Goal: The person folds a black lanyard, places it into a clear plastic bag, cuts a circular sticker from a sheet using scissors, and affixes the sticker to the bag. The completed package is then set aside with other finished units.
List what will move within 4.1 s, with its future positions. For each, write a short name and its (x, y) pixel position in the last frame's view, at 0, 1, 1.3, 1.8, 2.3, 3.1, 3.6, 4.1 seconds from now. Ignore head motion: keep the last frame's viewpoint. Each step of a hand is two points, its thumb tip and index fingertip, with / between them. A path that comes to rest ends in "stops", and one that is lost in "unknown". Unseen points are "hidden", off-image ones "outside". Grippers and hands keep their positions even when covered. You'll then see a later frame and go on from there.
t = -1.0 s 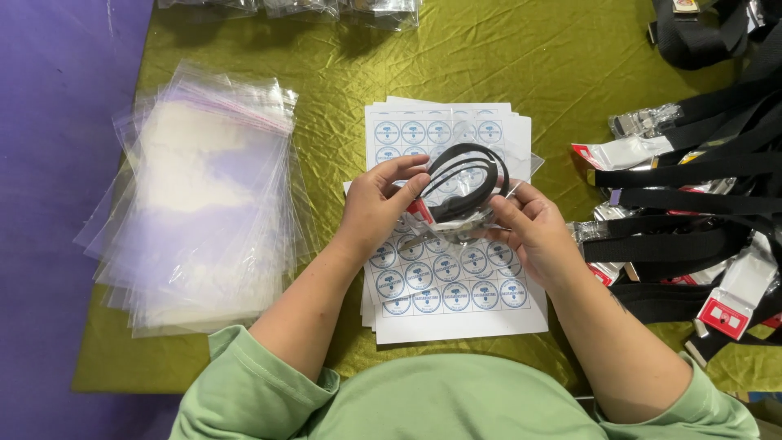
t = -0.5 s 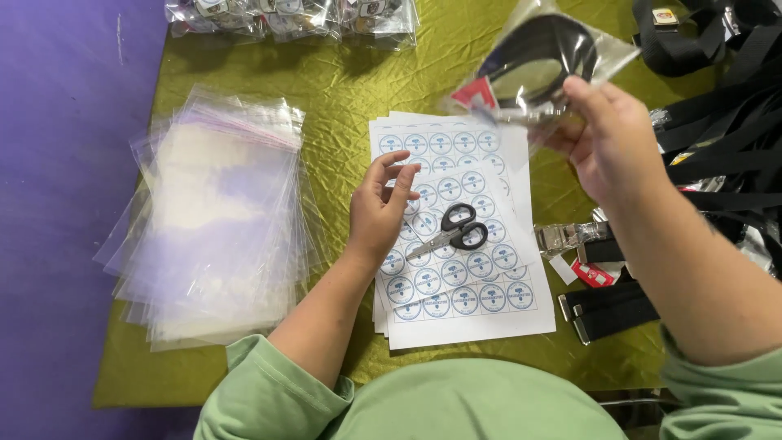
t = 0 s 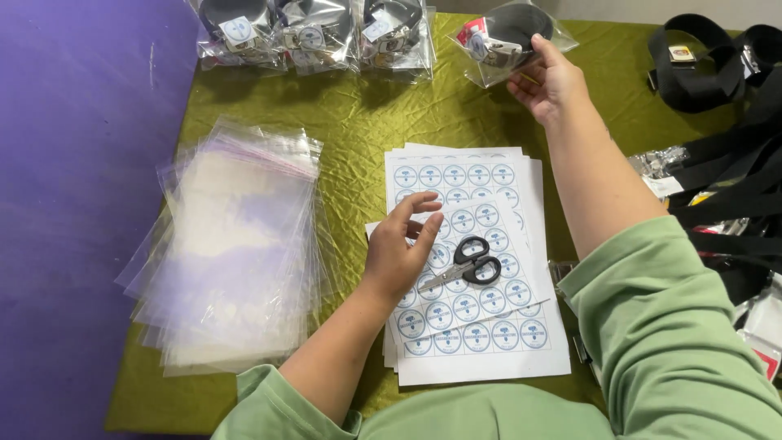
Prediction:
coiled black belt in clear plastic bag: (510, 40) (479, 27) (490, 38) (464, 42) (464, 45) (459, 41) (459, 44) hidden
left hand: (440, 217)/(436, 198) (440, 216)/(437, 201) (441, 218)/(438, 202) (441, 218)/(440, 205) (442, 222)/(441, 209) (444, 221)/(444, 210) stops
right hand: (536, 35)/(532, 50) (498, 32)/(492, 43) (514, 26)/(507, 37) (485, 17)/(488, 38) (484, 20)/(502, 26) (441, 49)/(452, 19) (468, 33)/(471, 25) (710, 107)/(715, 137)

